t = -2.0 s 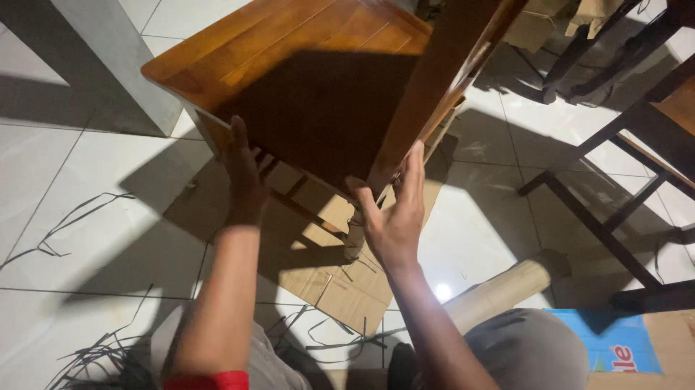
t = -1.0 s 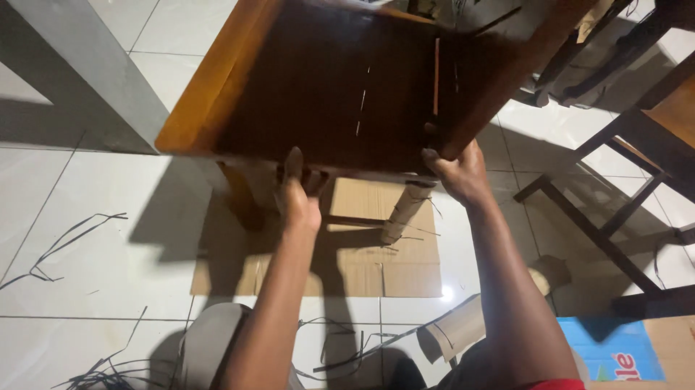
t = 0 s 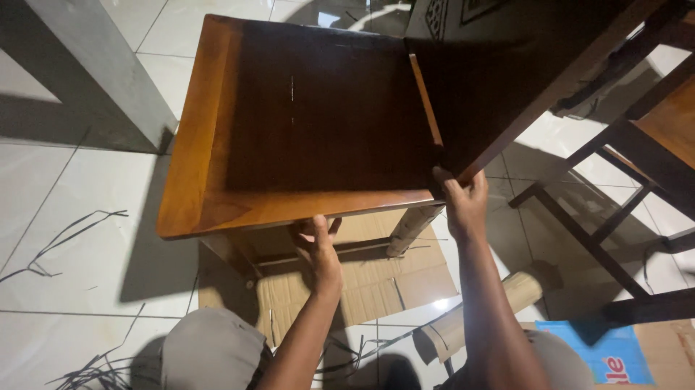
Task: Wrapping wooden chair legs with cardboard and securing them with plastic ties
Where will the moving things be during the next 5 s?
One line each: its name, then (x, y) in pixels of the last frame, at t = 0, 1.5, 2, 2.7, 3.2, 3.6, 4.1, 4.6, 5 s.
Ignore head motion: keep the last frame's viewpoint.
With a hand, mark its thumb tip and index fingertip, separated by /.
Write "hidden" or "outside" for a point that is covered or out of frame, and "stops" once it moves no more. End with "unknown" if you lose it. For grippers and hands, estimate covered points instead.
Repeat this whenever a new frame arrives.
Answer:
black plastic tie: hidden hidden hidden (259, 353) (262, 354) (224, 339) (235, 312) (256, 330) (265, 331)
left hand: (322, 207)/(298, 211) (338, 321)/(343, 324) (288, 349)/(290, 345) (241, 380)/(234, 374) (224, 386)/(221, 389) (196, 359)/(189, 350) (224, 337)/(219, 330) (210, 347)/(209, 340) (191, 358)/(196, 358)
right hand: (434, 175)/(446, 161) (351, 318)/(344, 314) (297, 336)/(293, 338) (264, 356)/(269, 356) (262, 362)/(270, 360) (252, 339)/(248, 336) (241, 353)/(241, 353) (276, 334)/(278, 336) (291, 329)/(290, 329)

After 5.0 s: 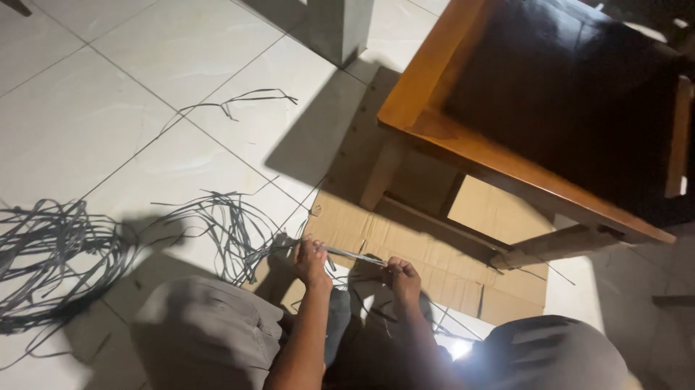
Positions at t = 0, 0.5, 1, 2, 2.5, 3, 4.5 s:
long pale cardboard roll: (630, 357) (630, 357) (630, 357) (637, 359) (650, 364) (635, 373) (547, 311)
black plastic tie: (354, 256) (382, 258) (438, 296) (416, 279) stops
left hand: (307, 235)/(306, 238) (360, 245)/(324, 231) (459, 286)/(449, 295) (505, 346)/(510, 332) (526, 345)/(522, 345) (524, 359)/(523, 339) (474, 306)/(477, 300)
right hand: (391, 264)/(390, 263) (421, 272)/(422, 272) (472, 284)/(472, 285) (528, 356)/(534, 381) (544, 367)/(539, 366) (521, 374)/(511, 364) (558, 384)/(555, 381)

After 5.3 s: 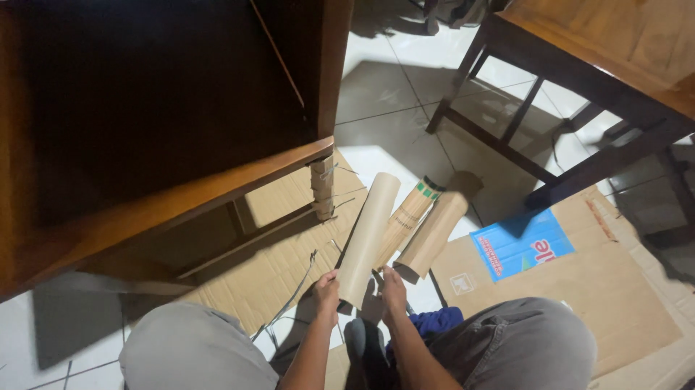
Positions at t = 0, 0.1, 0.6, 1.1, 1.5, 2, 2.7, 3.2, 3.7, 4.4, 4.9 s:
long pale cardboard roll: (367, 241) (367, 241) (361, 236) (363, 217) (349, 251) stops
curled cardboard piece with green print: (405, 224) (407, 224) (408, 229) (358, 259) (317, 252) (243, 281) (242, 266) (239, 263) (240, 263) (229, 284) (222, 290)
left hand: (337, 283)/(340, 272) (334, 285)/(339, 272) (324, 276)/(330, 267) (355, 276)/(336, 254) (297, 294)/(282, 264) (233, 300)/(227, 276) (237, 297)/(220, 291) (200, 298)/(212, 308) (215, 287)/(216, 285) (203, 297)/(203, 302) (195, 304)/(199, 304)
right hand: (388, 270)/(381, 269) (386, 269)/(376, 267) (401, 266)/(407, 270) (331, 298)/(323, 297) (308, 308)/(300, 309) (279, 271)/(285, 269) (273, 244)/(278, 254) (271, 245)/(280, 247) (263, 237)/(277, 249) (262, 248)/(268, 264) (252, 261)/(267, 271)

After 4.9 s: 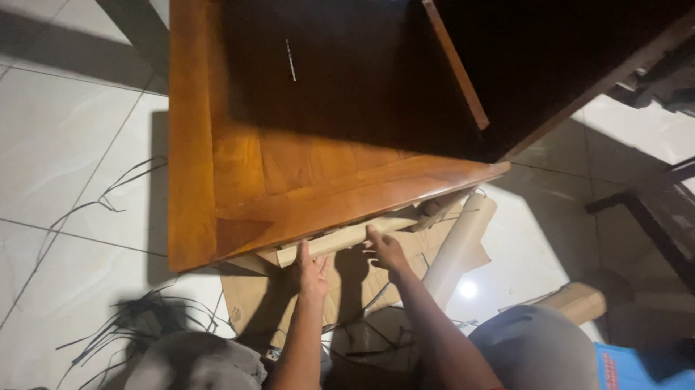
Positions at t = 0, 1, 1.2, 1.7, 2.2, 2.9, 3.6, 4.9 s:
curled cardboard piece with green print: (342, 238) (334, 252) (332, 254) (332, 254) (332, 254) (332, 254) (332, 254) (317, 243)
black plastic tie: hidden hidden hidden hidden (247, 346) (227, 326) (293, 292) (378, 270)
left hand: (305, 240)/(303, 241) (313, 254)/(315, 261) (314, 274)/(312, 281) (265, 325)/(260, 325) (224, 339)/(213, 338) (197, 328)/(191, 319) (301, 314)/(294, 307) (360, 233)/(363, 226)
right hand: (368, 226)/(371, 241) (366, 280)/(371, 288) (355, 291)/(361, 293) (279, 319)/(287, 312) (282, 346)/(286, 334) (265, 311)/(267, 309) (294, 286)/(293, 285) (384, 272)/(379, 273)

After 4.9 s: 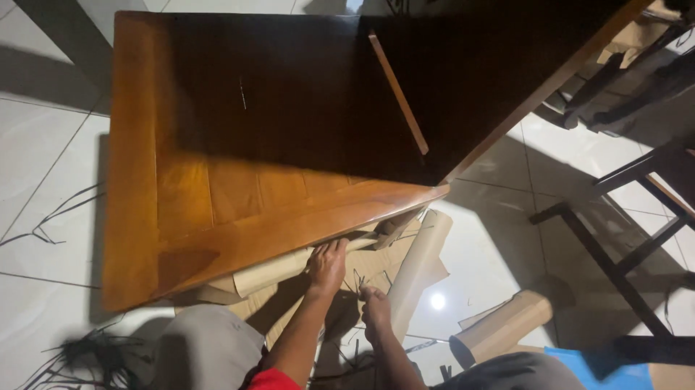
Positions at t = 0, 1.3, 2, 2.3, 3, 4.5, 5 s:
curled cardboard piece with green print: (299, 263) (300, 273) (298, 276) (298, 275) (296, 274) (300, 276) (294, 279)
black plastic tie: (359, 287) (358, 264) (359, 258) (361, 255) (364, 248) (369, 257) (367, 256)
left hand: (341, 251)/(343, 245) (352, 250)/(352, 252) (354, 248)/(351, 244) (358, 247)/(355, 241) (359, 255)/(361, 253) (366, 257)/(363, 252) (370, 258)/(363, 254)
right hand: (366, 289)/(360, 290) (360, 242)/(358, 252) (362, 254)/(358, 265) (363, 256)/(364, 264) (369, 245)/(368, 253) (363, 255)/(369, 240) (358, 261)/(359, 248)

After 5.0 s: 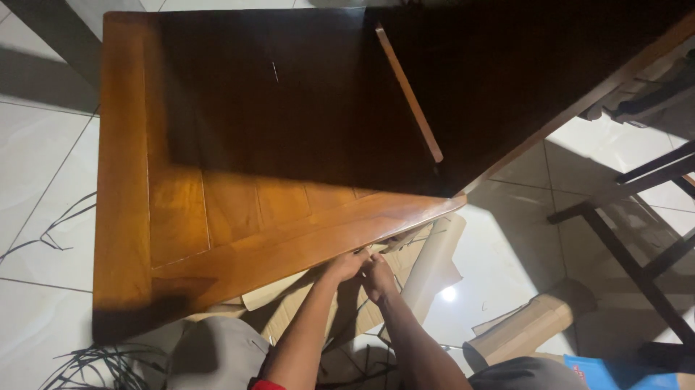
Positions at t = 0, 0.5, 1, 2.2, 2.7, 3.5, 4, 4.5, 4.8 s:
left hand: (371, 259)/(364, 253) (369, 255)/(361, 247) (371, 248)/(362, 248) (367, 253)/(357, 244) (369, 256)/(359, 242) (361, 245)/(351, 233) (366, 251)/(368, 247) stops
right hand: (359, 263)/(360, 249) (363, 253)/(358, 248) (358, 263)/(365, 240) (358, 272)/(370, 239) (363, 264)/(363, 255) (370, 260)/(366, 265) (371, 262)/(371, 265) (366, 258)/(370, 255) (370, 258)/(370, 257)

